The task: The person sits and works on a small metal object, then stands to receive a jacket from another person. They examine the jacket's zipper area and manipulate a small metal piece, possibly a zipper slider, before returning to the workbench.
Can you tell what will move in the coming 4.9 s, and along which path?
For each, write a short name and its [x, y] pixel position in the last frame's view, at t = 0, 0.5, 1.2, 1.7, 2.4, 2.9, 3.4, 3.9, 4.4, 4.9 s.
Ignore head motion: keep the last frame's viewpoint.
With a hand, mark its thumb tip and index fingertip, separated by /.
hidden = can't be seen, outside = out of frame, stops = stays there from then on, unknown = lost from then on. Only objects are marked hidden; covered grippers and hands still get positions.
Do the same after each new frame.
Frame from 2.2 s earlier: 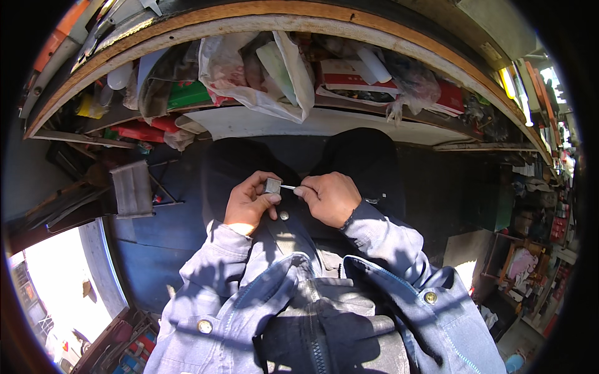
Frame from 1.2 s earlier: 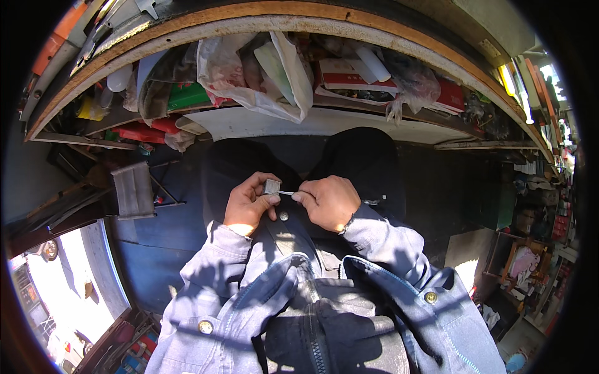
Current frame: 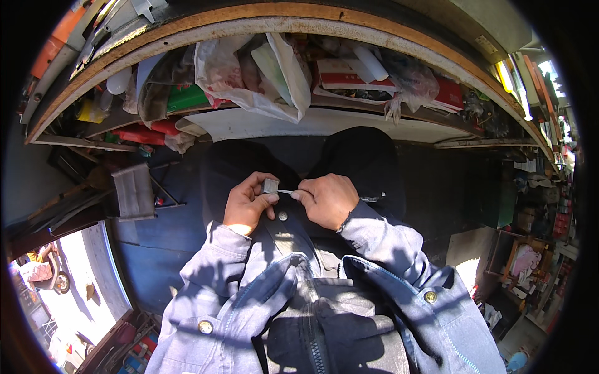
thin metal needle file: [288, 192] [288, 192] [287, 192] [287, 190] [287, 191] [286, 190] [287, 184] [281, 187] [282, 183] [280, 182]
right hand: [296, 192]/[304, 195] [296, 191]/[304, 195] [295, 191]/[302, 194] [296, 190]/[302, 195] [295, 191]/[301, 195] [294, 191]/[300, 195] [294, 188]/[301, 192] [290, 187]/[298, 191] [289, 182]/[294, 185] [287, 185]/[293, 189]

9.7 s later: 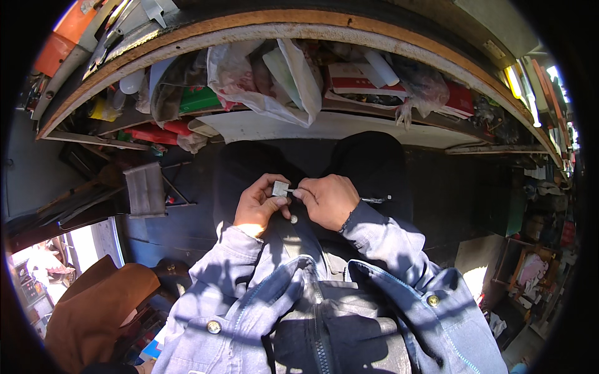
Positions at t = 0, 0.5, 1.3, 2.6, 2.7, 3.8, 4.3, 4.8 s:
small square metal block: [280, 189] [281, 189] [280, 186] [322, 170] [323, 169] [289, 190] stops
thin metal needle file: [292, 191] [291, 193] [322, 150] [330, 197] [331, 197] [297, 188] [304, 196] [309, 207]
grey cloth rag: [171, 89] [171, 89] hidden [172, 98] [172, 99] [197, 188] [213, 178] [209, 177]
left hand: [285, 199]/[287, 182] [286, 199]/[288, 182] [289, 200]/[285, 174] [163, 105]/[154, 100] [165, 104]/[157, 102] [289, 194]/[261, 170] [284, 193]/[277, 179] [246, 192]/[251, 179]
right hand: [298, 190]/[303, 193] [298, 190]/[302, 192] [319, 160]/[315, 165] [330, 162]/[311, 165] [329, 161]/[312, 165] [282, 168]/[279, 174] [284, 183]/[294, 187] [292, 176]/[285, 183]

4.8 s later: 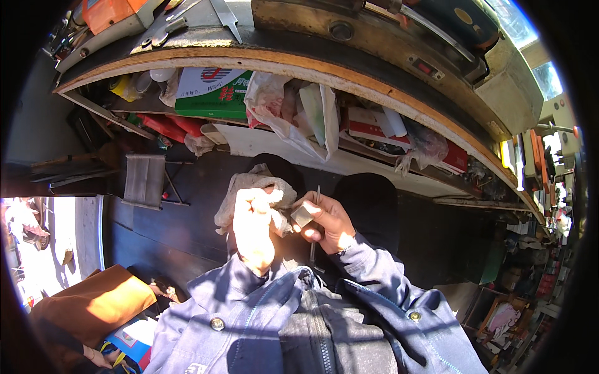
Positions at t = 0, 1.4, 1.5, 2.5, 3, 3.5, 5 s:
small square metal block: [303, 215] [305, 219] [306, 218] [322, 203] [324, 187] [305, 191] [200, 54]
thin metal needle file: [314, 232] [312, 251] [311, 251] [325, 231] [329, 209] [319, 216] [355, 224]
grey cloth rag: [247, 191] [255, 187] [254, 187] [165, 91] [176, 94] stops
left hand: [267, 209]/[272, 199] [302, 216]/[299, 207] [296, 211]/[293, 201] [148, 87]/[154, 77] [237, 120]/[229, 105] [300, 204]/[294, 182] [307, 226]/[304, 221]
right hand: [306, 203]/[296, 207] [299, 214]/[290, 206] [299, 215]/[288, 211] [326, 193]/[313, 196] [329, 176]/[319, 182] [312, 183]/[304, 188] [341, 227]/[337, 233]

